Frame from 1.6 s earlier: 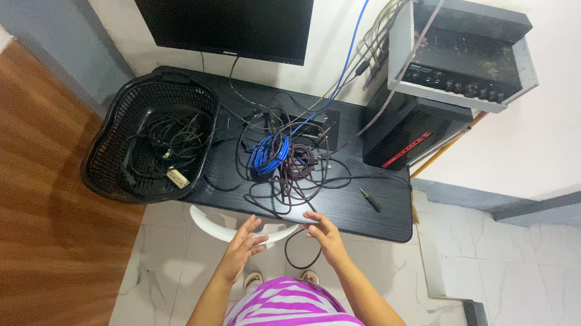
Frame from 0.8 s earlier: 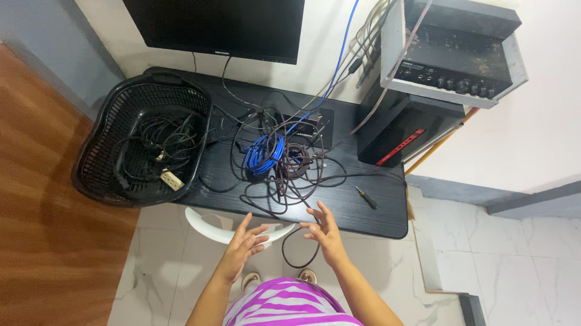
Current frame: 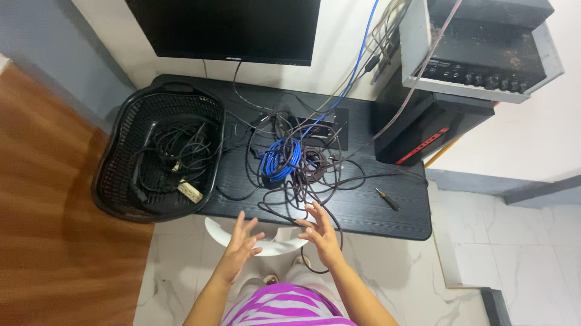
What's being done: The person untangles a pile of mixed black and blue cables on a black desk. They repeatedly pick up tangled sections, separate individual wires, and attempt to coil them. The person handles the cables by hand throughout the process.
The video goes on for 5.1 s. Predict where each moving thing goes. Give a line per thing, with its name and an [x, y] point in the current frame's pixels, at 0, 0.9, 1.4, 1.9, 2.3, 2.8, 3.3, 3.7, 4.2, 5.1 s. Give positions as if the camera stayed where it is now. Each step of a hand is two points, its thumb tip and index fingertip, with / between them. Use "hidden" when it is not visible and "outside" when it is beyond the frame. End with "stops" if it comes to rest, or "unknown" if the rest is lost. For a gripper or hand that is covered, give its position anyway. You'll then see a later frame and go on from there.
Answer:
black extension cord with beige socket block: [180, 161] [180, 161] [180, 161] [179, 162] [179, 134] [175, 101] [235, 117] [244, 137] [247, 136] [253, 137]
black power adapter with thin cable: hidden hidden hidden hidden hidden hidden [170, 160] [170, 160] [183, 185] [197, 136]
left hand: [253, 238]/[242, 213] [221, 198]/[205, 175] [221, 190]/[203, 155] [199, 191]/[199, 160] [185, 144]/[187, 128] [187, 117]/[187, 99] [248, 162]/[250, 147] [238, 189]/[241, 163] [199, 178]/[181, 172] [207, 145]/[202, 133]
right hand: [307, 230]/[315, 202] [268, 185]/[271, 163] [228, 189]/[237, 174] [213, 182]/[220, 169] [217, 176]/[224, 164] [218, 177]/[231, 152] [243, 147]/[267, 122] [263, 152]/[272, 137] [260, 148]/[269, 134] [268, 147]/[279, 136]

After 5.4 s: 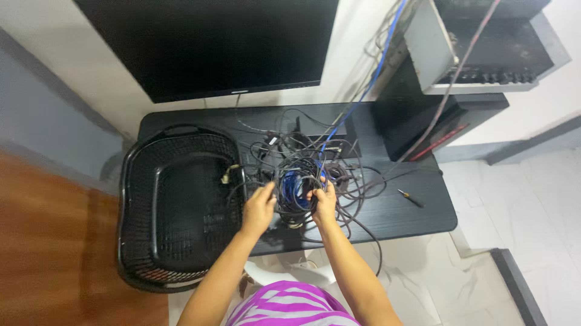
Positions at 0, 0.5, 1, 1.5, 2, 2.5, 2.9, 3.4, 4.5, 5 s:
black extension cord with beige socket block: [300, 181] [324, 177] [321, 166] [313, 166] [315, 169] [315, 169] [315, 169] [315, 170] [296, 182] [300, 177]
black power adapter with thin cable: [265, 181] [320, 217] [342, 219] [320, 232] stops
left hand: [274, 198]/[273, 182] [305, 207]/[313, 194] [321, 223]/[331, 211] [272, 206]/[275, 194] [263, 198]/[245, 179] [273, 194]/[274, 176] [293, 194]/[293, 176] [278, 202]/[266, 183] [278, 175]/[274, 164] [302, 174]/[282, 140]
right hand: [315, 191]/[321, 177] [345, 183]/[350, 170] [345, 170]/[349, 157] [331, 176]/[346, 160] [308, 201]/[312, 189] [302, 206]/[306, 194] [315, 210]/[313, 196] [336, 187]/[339, 178] [340, 196]/[343, 181] [318, 184]/[316, 182]

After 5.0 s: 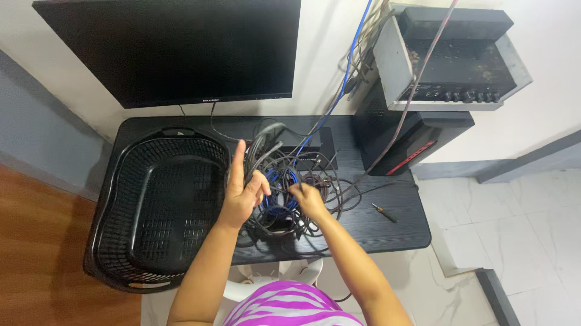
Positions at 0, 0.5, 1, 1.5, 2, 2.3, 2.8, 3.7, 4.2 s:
black extension cord with beige socket block: [269, 181] [273, 181] [280, 169] [282, 173] [273, 185] [274, 199] [284, 194] [274, 197] [276, 197]
left hand: [259, 176]/[242, 144] [242, 181]/[227, 160] [282, 181]/[281, 177] [283, 169]/[284, 166] [272, 171]/[278, 174] [269, 209]/[274, 216] [282, 203]/[293, 209] [274, 186]/[273, 189] [257, 170]/[264, 183]
right hand: [292, 189]/[291, 187] [307, 140]/[305, 151] [355, 130]/[342, 133] [285, 193]/[290, 184] [294, 201]/[298, 191] [301, 170]/[305, 163] [293, 152]/[299, 148] [282, 196]/[288, 184] [315, 189]/[315, 165]

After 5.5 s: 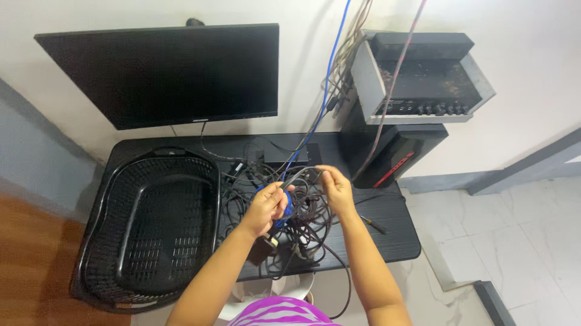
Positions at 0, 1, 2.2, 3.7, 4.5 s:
black extension cord with beige socket block: [289, 199] [275, 193] [271, 199] [271, 206] [267, 196]
left hand: [280, 189]/[291, 189] [274, 179]/[276, 157] [251, 184]/[276, 173] [274, 195]/[284, 191] [250, 185]/[256, 193]
right hand: [323, 173]/[316, 171] [296, 201]/[292, 198] [285, 185]/[277, 178] [286, 186]/[290, 186] [313, 156]/[318, 148]

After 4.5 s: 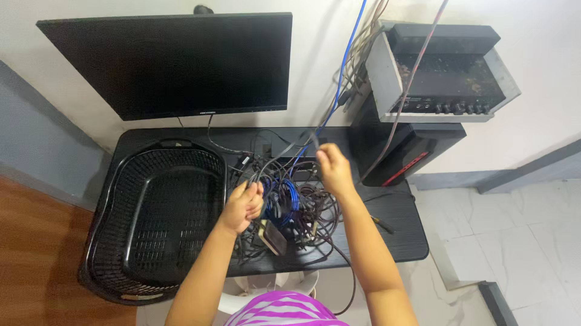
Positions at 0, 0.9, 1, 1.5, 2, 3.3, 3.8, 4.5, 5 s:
black extension cord with beige socket block: [271, 195] [277, 206] [275, 204] [276, 198] [275, 186] [278, 192] [276, 206] [288, 195] [261, 181]
left hand: [254, 184]/[259, 192] [260, 198]/[283, 205] [254, 184]/[279, 209] [269, 174]/[286, 179] [257, 163]/[274, 169] [273, 174]/[280, 198] [282, 175]/[292, 186] [272, 190]/[286, 196] [238, 162]/[253, 162]
right hand: [319, 154]/[324, 146] [287, 188]/[288, 194] [286, 187]/[288, 192] [298, 177]/[299, 174] [304, 182]/[295, 169] [313, 161]/[304, 151] [293, 186]/[293, 179] [307, 165]/[297, 163] [302, 198]/[296, 193]

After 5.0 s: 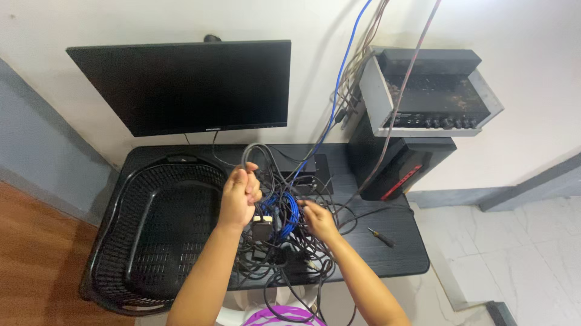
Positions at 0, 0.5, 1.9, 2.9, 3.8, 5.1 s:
black extension cord with beige socket block: [263, 190] [280, 217] [277, 204] [259, 194] [274, 209] [266, 198]
left hand: [242, 170]/[256, 170] [278, 201]/[284, 204] [283, 202]/[282, 207] [226, 182]/[238, 190] [269, 199]/[271, 210] [257, 188]/[267, 196]
right hand: [303, 208]/[297, 204] [282, 231]/[285, 221] [280, 241]/[288, 237] [304, 187]/[305, 186] [291, 188]/[299, 176] [271, 201]/[281, 189]

